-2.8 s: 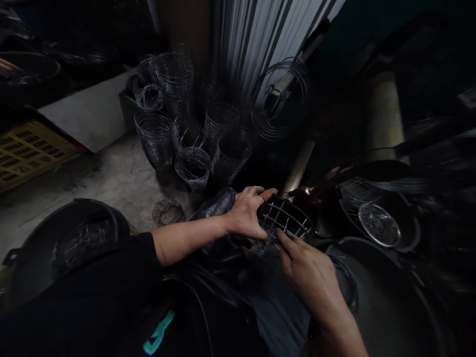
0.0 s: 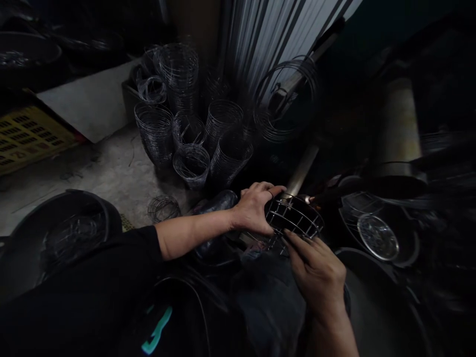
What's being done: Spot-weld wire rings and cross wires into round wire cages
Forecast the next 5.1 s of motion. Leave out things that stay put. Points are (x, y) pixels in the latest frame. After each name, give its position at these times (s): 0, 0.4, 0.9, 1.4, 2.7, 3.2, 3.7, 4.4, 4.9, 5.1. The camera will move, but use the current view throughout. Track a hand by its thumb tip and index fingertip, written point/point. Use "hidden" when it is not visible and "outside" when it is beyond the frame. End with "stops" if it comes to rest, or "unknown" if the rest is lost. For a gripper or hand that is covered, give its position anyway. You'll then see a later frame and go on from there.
round wire cage: (292, 222) (300, 213) (297, 205) (297, 200) (289, 224) (299, 211) (300, 206) (298, 201) (289, 185) (293, 188)
bunch of short wire pieces: hidden hidden hidden (308, 237) hidden hidden hidden (297, 251) (313, 281) (319, 293)
left hand: (280, 234)/(287, 190) (286, 224)/(291, 182) (291, 210)/(294, 175) (283, 214)/(278, 163) (273, 247)/(281, 193) (285, 230)/(288, 178) (291, 215)/(292, 171) (298, 208)/(292, 165) (272, 200)/(265, 173) (278, 198)/(271, 176)
right hand: (291, 241)/(284, 231) (296, 229)/(292, 222) (300, 215)/(298, 210) (303, 244)/(307, 230) (286, 247)/(280, 234) (296, 227)/(289, 218) (301, 213)/(295, 206) (301, 241)/(301, 235) (307, 284)/(303, 274) (322, 293)/(317, 277)

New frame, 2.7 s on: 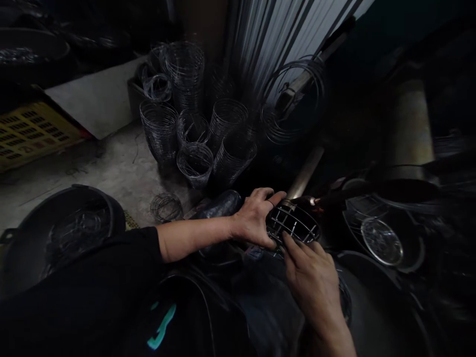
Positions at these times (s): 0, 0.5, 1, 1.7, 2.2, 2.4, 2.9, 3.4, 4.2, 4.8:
round wire cage: (292, 225) (303, 212) (304, 207) (301, 202) (293, 186) (297, 189) (274, 238) (271, 240) (291, 220) (298, 211)
bunch of short wire pieces: hidden hidden hidden (299, 252) (315, 283) (321, 295) hidden hidden hidden hidden
left hand: (276, 247)/(285, 193) (289, 231)/(293, 179) (295, 216)/(296, 172) (301, 209)/(296, 166) (276, 200)/(269, 173) (282, 198)/(275, 176) (256, 239)/(262, 196) (251, 247)/(265, 204) (270, 230)/(280, 188) (277, 221)/(286, 183)
right hand: (289, 248)/(283, 235) (299, 228)/(293, 219) (306, 214)/(299, 207) (304, 242)/(304, 237) (309, 285)/(304, 275) (324, 295)/(318, 279) (287, 326)/(295, 301) (272, 261)/(268, 244) (293, 240)/(284, 231) (302, 227)/(294, 220)

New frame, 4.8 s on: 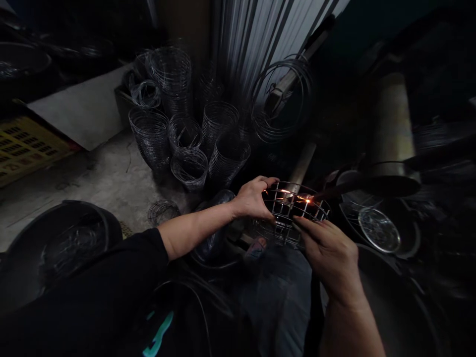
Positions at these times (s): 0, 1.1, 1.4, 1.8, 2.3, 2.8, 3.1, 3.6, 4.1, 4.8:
round wire cage: (296, 210) (290, 207) (274, 239) (288, 231) (300, 210) (301, 209) (301, 205) (299, 199) (292, 201) (293, 193)
left hand: (276, 222)/(281, 182) (267, 215)/(262, 179) (259, 249)/(273, 201) (276, 245)/(283, 197) (285, 222)/(293, 180) (290, 215)/(296, 177) (292, 211)/(297, 175) (289, 209)/(285, 159) (273, 179)/(268, 165) (280, 165)/(283, 159)
right hand: (301, 226)/(293, 220) (278, 261)/(275, 242) (269, 247)/(261, 243) (288, 248)/(277, 239) (301, 224)/(292, 217) (305, 216)/(298, 210) (306, 213)/(301, 205) (294, 259)/(303, 241) unknown

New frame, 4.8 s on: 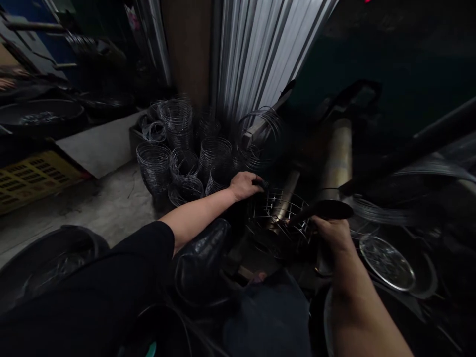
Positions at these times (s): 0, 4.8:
round wire cage: (279, 220) (243, 319)
left hand: (264, 193)/(267, 187) (211, 290)/(231, 272)
right hand: (310, 217)/(309, 218) outside

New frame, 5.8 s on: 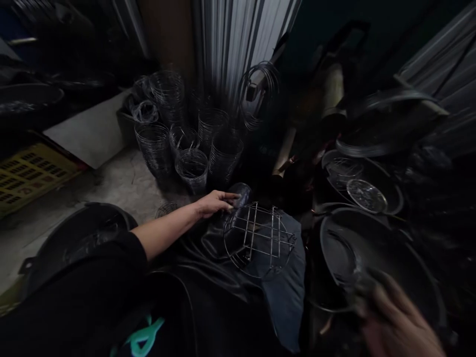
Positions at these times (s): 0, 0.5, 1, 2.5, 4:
thin wire ring: (294, 245) (259, 241) (258, 243) hidden hidden
thin wire ring: hidden hidden hidden (188, 175) (259, 239)
left hand: (233, 210)/(241, 198) (240, 211)/(252, 192) (237, 213)/(251, 195) (213, 174)/(207, 157) (236, 219)/(242, 192)

